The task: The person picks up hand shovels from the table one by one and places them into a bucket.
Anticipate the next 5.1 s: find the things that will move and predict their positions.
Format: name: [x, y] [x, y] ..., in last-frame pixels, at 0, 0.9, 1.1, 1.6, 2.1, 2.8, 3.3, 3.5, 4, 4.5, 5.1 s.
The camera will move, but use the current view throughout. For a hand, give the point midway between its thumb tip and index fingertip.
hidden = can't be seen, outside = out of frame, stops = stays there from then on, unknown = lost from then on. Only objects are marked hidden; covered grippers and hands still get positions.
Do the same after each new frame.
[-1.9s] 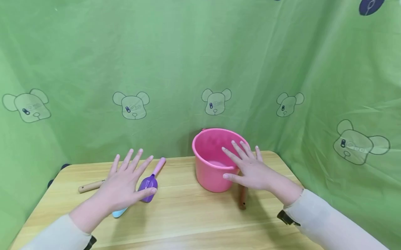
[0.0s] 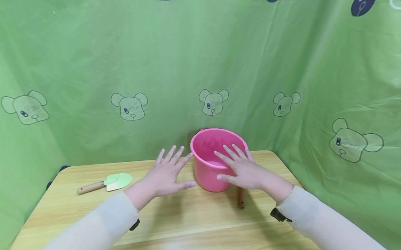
pink plastic bucket: [217, 160] [217, 160] [217, 160] [217, 160] [218, 160] [217, 159] [217, 160] [216, 160] [213, 161] [208, 162] [199, 164]
left hand: [203, 166] [214, 163] [215, 163] [218, 164] [218, 164] [217, 164] [216, 166] [216, 167] [213, 169] [207, 171] [199, 173]

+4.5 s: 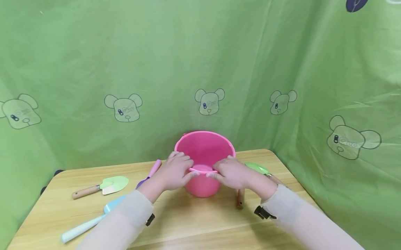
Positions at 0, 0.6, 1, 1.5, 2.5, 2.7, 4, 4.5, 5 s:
pink plastic bucket: [204, 163] [196, 165] [193, 165] [189, 166] [180, 169] [179, 170] [177, 175] stops
left hand: [204, 172] [195, 174] [193, 174] [188, 176] [181, 180] [180, 181] [179, 189] stops
right hand: [221, 176] [213, 177] [210, 177] [206, 178] [200, 181] [200, 182] [199, 190] stops

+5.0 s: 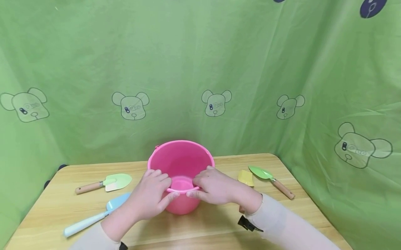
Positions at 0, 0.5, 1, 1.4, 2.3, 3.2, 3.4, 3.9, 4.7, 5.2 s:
left hand: [185, 192] [184, 192] [183, 192] [183, 192] [179, 182] [158, 166] [152, 165] [135, 162] [121, 165] [117, 174]

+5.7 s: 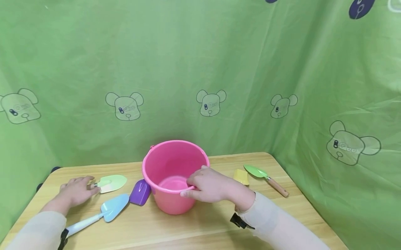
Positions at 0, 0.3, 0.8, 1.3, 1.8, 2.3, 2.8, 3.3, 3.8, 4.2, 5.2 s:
pale green shovel with wooden handle: [98, 185] [98, 184] [98, 184] [98, 186] [98, 189] [96, 192] [96, 192] [95, 188] [95, 187] [96, 183] [97, 177]
left hand: [109, 180] [109, 182] [107, 184] [102, 189] [101, 193] [101, 197] [101, 198] [100, 193] [99, 188] [100, 183] [107, 170]

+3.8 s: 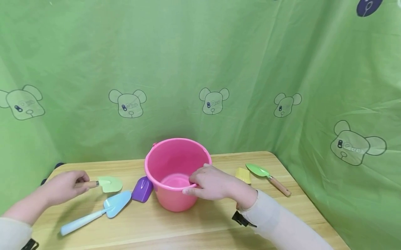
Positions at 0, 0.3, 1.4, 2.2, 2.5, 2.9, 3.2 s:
pale green shovel with wooden handle: [98, 183] [100, 180] [101, 174] [109, 155] [112, 147] [123, 137] hidden
left hand: [102, 185] [103, 180] [110, 167] [115, 149] [118, 141] [126, 131] unknown

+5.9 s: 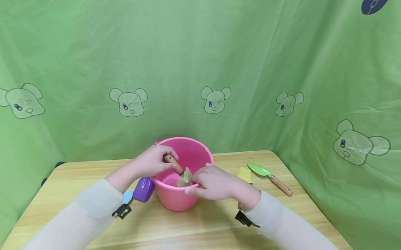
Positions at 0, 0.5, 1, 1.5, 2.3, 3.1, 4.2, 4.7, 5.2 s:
pale green shovel with wooden handle: [181, 172] [184, 174] [187, 177] [189, 179] [184, 181] [179, 183] stops
left hand: [187, 164] [191, 165] [195, 168] [198, 170] [192, 177] [187, 180] [185, 180] [185, 180] [188, 174]

